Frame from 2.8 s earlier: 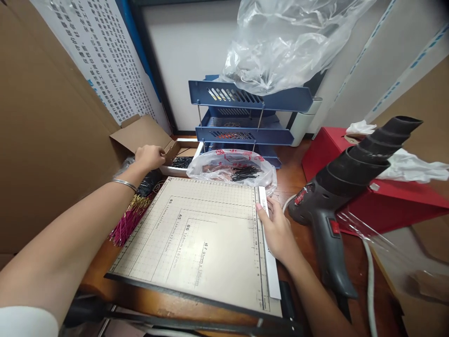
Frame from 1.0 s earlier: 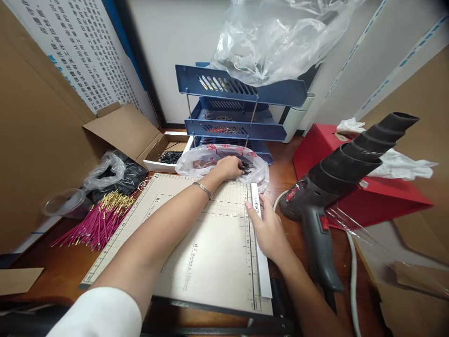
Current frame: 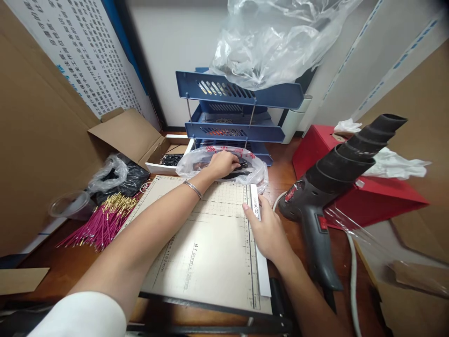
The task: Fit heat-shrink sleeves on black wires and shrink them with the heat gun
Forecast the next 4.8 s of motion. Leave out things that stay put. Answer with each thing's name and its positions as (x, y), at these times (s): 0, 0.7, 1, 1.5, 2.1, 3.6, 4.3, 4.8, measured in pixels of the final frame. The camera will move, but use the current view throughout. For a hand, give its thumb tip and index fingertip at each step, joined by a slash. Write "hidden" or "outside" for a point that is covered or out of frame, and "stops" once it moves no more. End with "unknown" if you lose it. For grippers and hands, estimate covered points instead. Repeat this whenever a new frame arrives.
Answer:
small bunch of black wires: hidden (234, 159) (228, 155) (215, 193) (217, 200) (231, 195) (226, 202) (228, 209)
left hand: (239, 164)/(239, 164) (236, 162)/(237, 161) (231, 157)/(235, 156) (217, 195)/(218, 197) (221, 208)/(223, 201) (234, 198)/(235, 196) (230, 205)/(232, 205) (233, 201)/(233, 205)
right hand: (246, 202)/(250, 193) (246, 203)/(250, 193) (246, 202)/(250, 193) (247, 203)/(251, 193) (248, 203)/(254, 194) (253, 182)/(249, 183) (252, 189)/(251, 183) (251, 190)/(249, 184)

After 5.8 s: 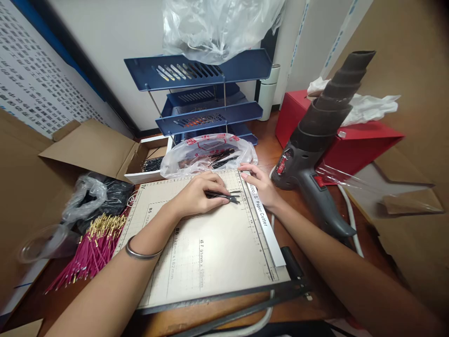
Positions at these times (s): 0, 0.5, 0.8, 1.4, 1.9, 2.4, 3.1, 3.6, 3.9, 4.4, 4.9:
single thin black wire: hidden (224, 184) (224, 184) (218, 175) (220, 174) (221, 179) (220, 181) (220, 183) (220, 179) (222, 181) (223, 185)
left hand: (230, 200)/(231, 197) (226, 187)/(226, 189) (225, 185)/(224, 188) (219, 176)/(213, 184) (221, 177)/(220, 181) (221, 177)/(212, 189) (220, 179)/(214, 188) (220, 177)/(207, 191) (221, 178)/(212, 187) (223, 181)/(216, 186) (226, 185)/(217, 188)

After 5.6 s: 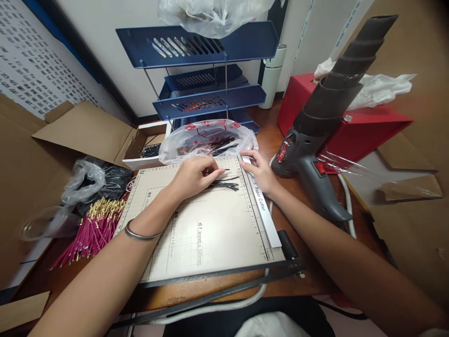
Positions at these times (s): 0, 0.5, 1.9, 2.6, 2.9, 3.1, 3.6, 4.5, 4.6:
left hand: (224, 171)/(215, 176) (225, 173)/(216, 177) (223, 170)/(217, 176) (230, 175)/(226, 175) stops
right hand: (239, 162)/(240, 154) (239, 162)/(240, 155) (238, 162)/(239, 155) (235, 173)/(229, 174) stops

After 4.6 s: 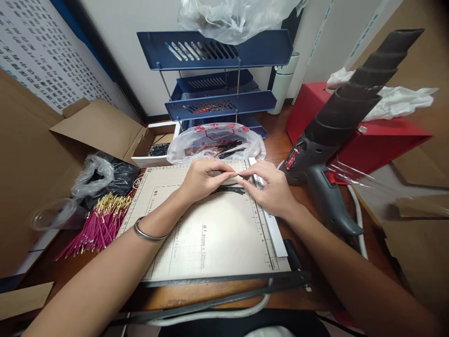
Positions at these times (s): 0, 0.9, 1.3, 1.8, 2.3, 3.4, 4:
single thin black wire: (233, 174) (233, 173) (234, 175) (234, 174) (233, 170) (227, 167) (223, 172)
left hand: (236, 173)/(236, 176) (236, 173)/(234, 176) (237, 176)/(237, 179) (236, 175)/(237, 176) (235, 173)/(232, 173) (232, 165)/(217, 183) (237, 173)/(227, 194)

